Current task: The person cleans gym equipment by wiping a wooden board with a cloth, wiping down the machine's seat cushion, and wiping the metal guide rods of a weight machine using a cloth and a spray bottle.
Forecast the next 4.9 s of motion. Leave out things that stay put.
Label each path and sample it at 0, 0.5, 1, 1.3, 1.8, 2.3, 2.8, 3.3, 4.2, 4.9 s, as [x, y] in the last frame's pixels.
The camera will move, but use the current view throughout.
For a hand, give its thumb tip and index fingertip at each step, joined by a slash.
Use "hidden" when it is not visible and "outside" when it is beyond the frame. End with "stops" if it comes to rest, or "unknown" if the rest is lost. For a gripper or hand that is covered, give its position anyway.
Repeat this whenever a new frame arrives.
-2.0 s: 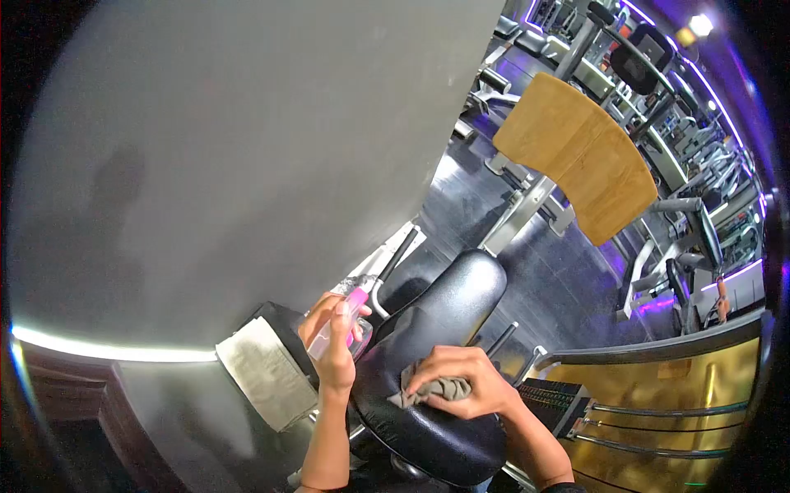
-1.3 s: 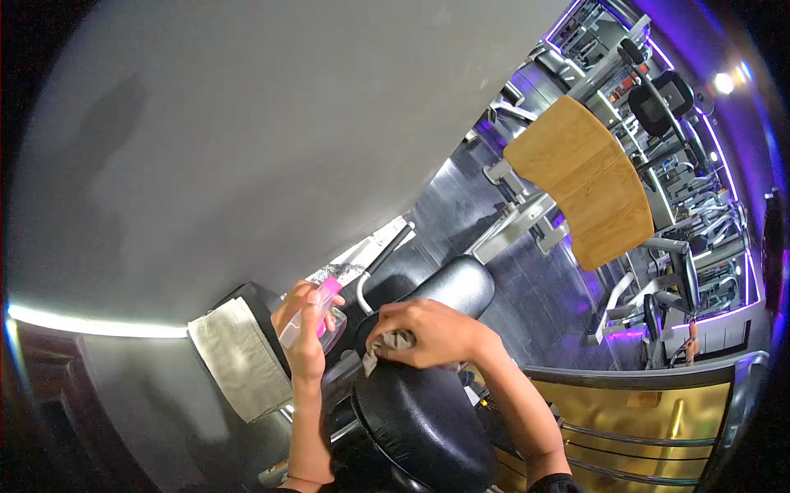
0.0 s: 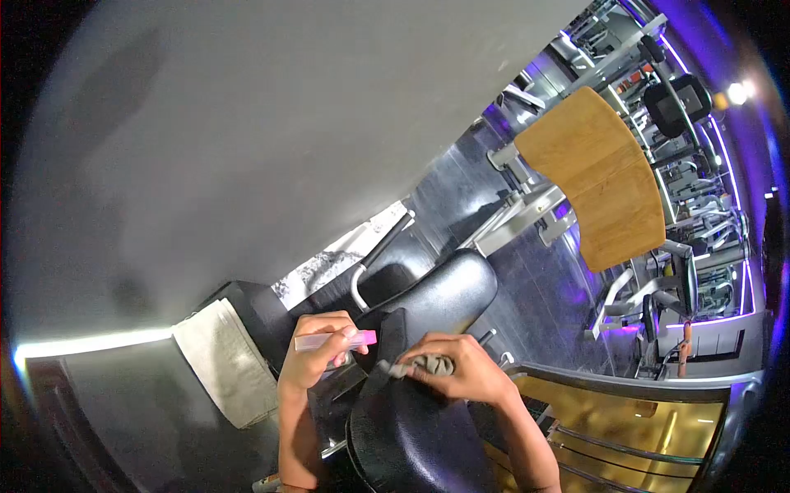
clear spray bottle with pink nozzle: [331, 350] [359, 349] [387, 329] [415, 318] [469, 343] [478, 350] [479, 359] [511, 398] [508, 400] [490, 373]
gray cleaning cloth: [422, 366] [447, 400] [435, 373] [452, 399] [469, 427] [479, 450] [495, 459] [491, 448] [472, 436] [475, 425]
left hand: [351, 327]/[363, 344] [395, 335]/[387, 355] [441, 331]/[415, 344] [479, 327]/[440, 332] [533, 353]/[502, 357] [514, 378]/[488, 376] [504, 382]/[478, 380] [525, 420]/[499, 415] [521, 407]/[495, 409] [502, 390]/[477, 389]
right hand: [413, 371]/[406, 358] [437, 407]/[428, 396] [428, 376]/[420, 364] [446, 406]/[439, 393] [463, 434]/[458, 421] [475, 453]/[473, 444] [491, 464]/[489, 455] [487, 451]/[487, 441] [472, 433]/[474, 429] [474, 425]/[474, 419]

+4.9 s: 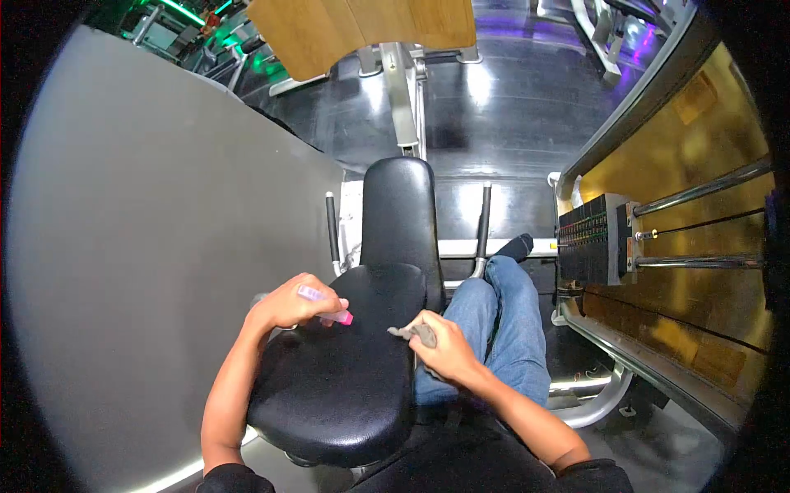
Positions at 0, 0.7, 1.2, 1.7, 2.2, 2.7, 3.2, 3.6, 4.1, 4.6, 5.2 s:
clear spray bottle with pink nozzle: [300, 306] [311, 310] [298, 308] [259, 297] [247, 296] [230, 291] [193, 320] [201, 333] [201, 333] [217, 333] [213, 320]
gray cleaning cloth: [418, 333] [433, 319] [404, 311] [400, 304] [382, 309] [352, 326] [322, 316] [281, 326] [286, 341] [315, 318] [310, 303]
left hand: [344, 302]/[334, 316] [369, 307]/[353, 317] [355, 301]/[340, 308] [301, 271]/[301, 289] [284, 265]/[284, 287] [238, 247]/[253, 264] [177, 287]/[197, 292] [181, 302]/[199, 307] [185, 309]/[203, 313] [205, 295]/[223, 304] [204, 283]/[222, 296]
right hand: [412, 335]/[413, 327] [425, 324]/[425, 319] [400, 317]/[398, 311] [394, 309]/[389, 303] [382, 314]/[372, 310] [351, 333]/[340, 327] [319, 323]/[314, 317] [281, 330]/[277, 328] [282, 350]/[293, 348] [313, 325]/[320, 323] [307, 305]/[311, 300]

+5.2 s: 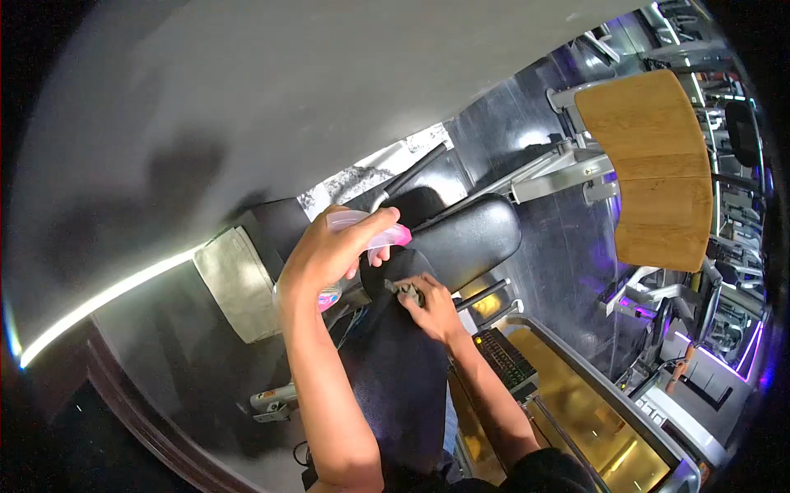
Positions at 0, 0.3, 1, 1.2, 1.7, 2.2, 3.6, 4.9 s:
clear spray bottle with pink nozzle: [339, 256] [358, 259] [395, 278] [401, 280] [425, 294] [443, 309] [454, 301] [427, 273]
gray cleaning cloth: [406, 291] [419, 294] [437, 312] [434, 328] [439, 321] [448, 330] [432, 361] [449, 336]
left hand: [394, 206]/[387, 243] [424, 213]/[410, 248] [468, 259]/[443, 277] [467, 270]/[444, 286] [479, 303]/[451, 308] [481, 326]/[453, 326] [475, 317]/[455, 316] [461, 274]/[432, 284]
right hand: [406, 294]/[403, 282] [423, 303]/[415, 284] [437, 314]/[436, 302] [435, 335]/[435, 322] [440, 325]/[441, 316] [448, 332]/[449, 324] [430, 366]/[440, 350] [451, 345]/[450, 330]

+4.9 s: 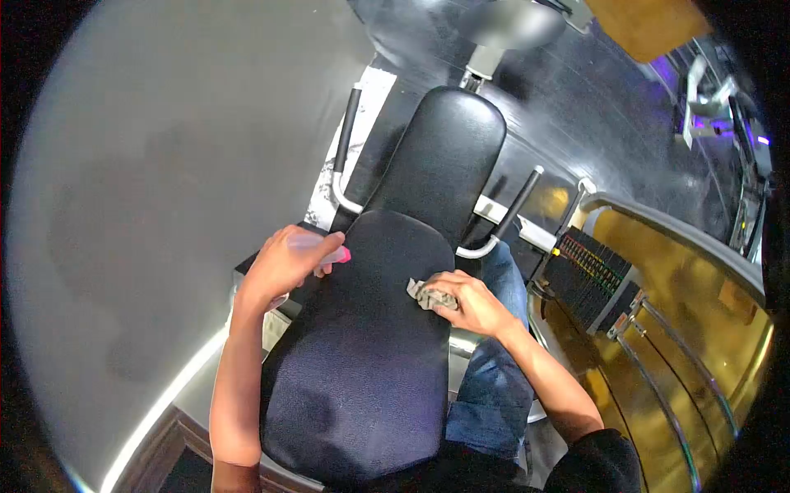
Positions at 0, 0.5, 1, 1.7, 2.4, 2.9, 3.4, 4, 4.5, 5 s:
clear spray bottle with pink nozzle: [296, 261] [270, 267] [273, 272] [259, 271] [247, 274] [258, 271] [266, 265] [277, 267] [296, 249] [303, 238]
gray cleaning cloth: [431, 296] [406, 269] [397, 249] [359, 270] [345, 242] [343, 236] [343, 234] [379, 232] [426, 223] [368, 233]
left hand: [342, 236]/[329, 263] [321, 229]/[319, 255] [325, 224]/[318, 249] [291, 205]/[293, 230] [268, 203]/[264, 220] [285, 205]/[286, 231] [297, 216]/[294, 246] [316, 221]/[314, 251] [341, 204]/[326, 225] [333, 196]/[330, 222]
right hand: [439, 306]/[428, 288] [412, 276]/[405, 258] [401, 254]/[396, 240] [364, 275]/[350, 258] [326, 260]/[327, 243] [344, 246]/[343, 231] [339, 246]/[342, 231] [383, 240]/[374, 225] [423, 225]/[424, 212] [372, 242]/[365, 227]

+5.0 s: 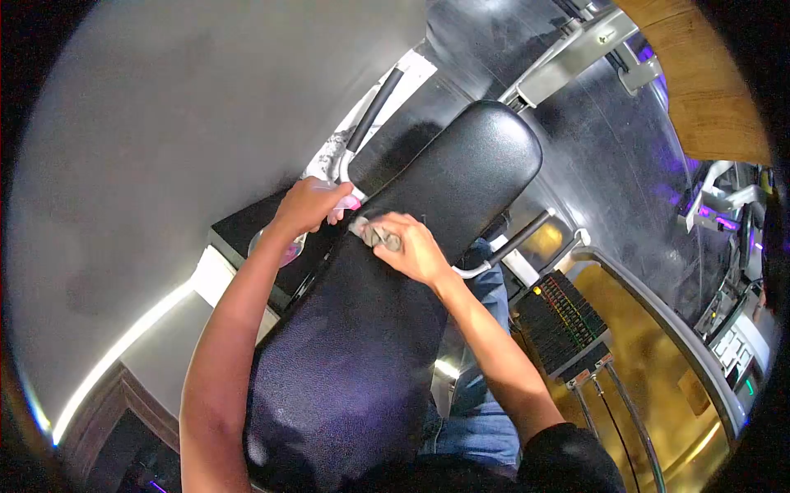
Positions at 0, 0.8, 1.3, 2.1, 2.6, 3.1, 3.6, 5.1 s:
clear spray bottle with pink nozzle: [302, 222] [323, 232] [331, 229] [349, 228] [339, 230] [443, 235] [533, 272] [408, 336]
gray cleaning cloth: [375, 234] [430, 238] [432, 266] [452, 268] [449, 269] [467, 312] [557, 290] [471, 307]
left hand: [350, 183]/[337, 210] [385, 211]/[363, 236] [392, 225]/[363, 239] [384, 248]/[365, 242] [391, 242]/[361, 237] [491, 268]/[468, 255] [573, 270]/[559, 267] [421, 314]/[416, 325]
right hand: [378, 246]/[374, 227] [430, 244]/[430, 228] [434, 279]/[435, 258] [449, 272]/[456, 263] [452, 252]/[443, 255] [471, 298]/[458, 301] [569, 280]/[556, 278] [477, 303]/[474, 288]

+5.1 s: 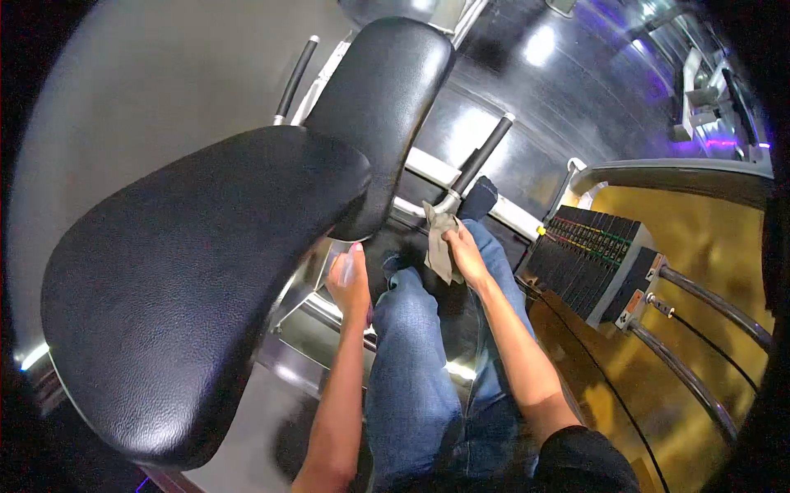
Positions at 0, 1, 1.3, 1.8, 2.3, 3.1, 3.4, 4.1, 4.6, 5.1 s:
clear spray bottle with pink nozzle: [349, 281] [347, 292] [344, 294] [350, 292] [348, 295] [337, 294] [340, 287] [351, 270] [362, 268] [376, 249]
gray cleaning cloth: [439, 242] [375, 218] [365, 227] [371, 219] [382, 191] [349, 249] [361, 245] [399, 178] [390, 169] [387, 178]
left hand: [357, 244]/[359, 266] [339, 253]/[349, 267] [337, 257]/[345, 271] [346, 258]/[355, 266] [337, 259]/[348, 262] [323, 263]/[334, 268] [329, 254]/[342, 264] [358, 239]/[365, 248] [368, 242]/[371, 251] [391, 227]/[392, 236]
right hand: [444, 231]/[437, 216] [344, 238]/[337, 232] [376, 229]/[361, 225] [362, 220]/[354, 215] [385, 204]/[372, 189] [359, 241]/[350, 241] [377, 234]/[366, 233] [399, 177]/[411, 158] [399, 178]/[391, 159] [400, 182]/[390, 179]

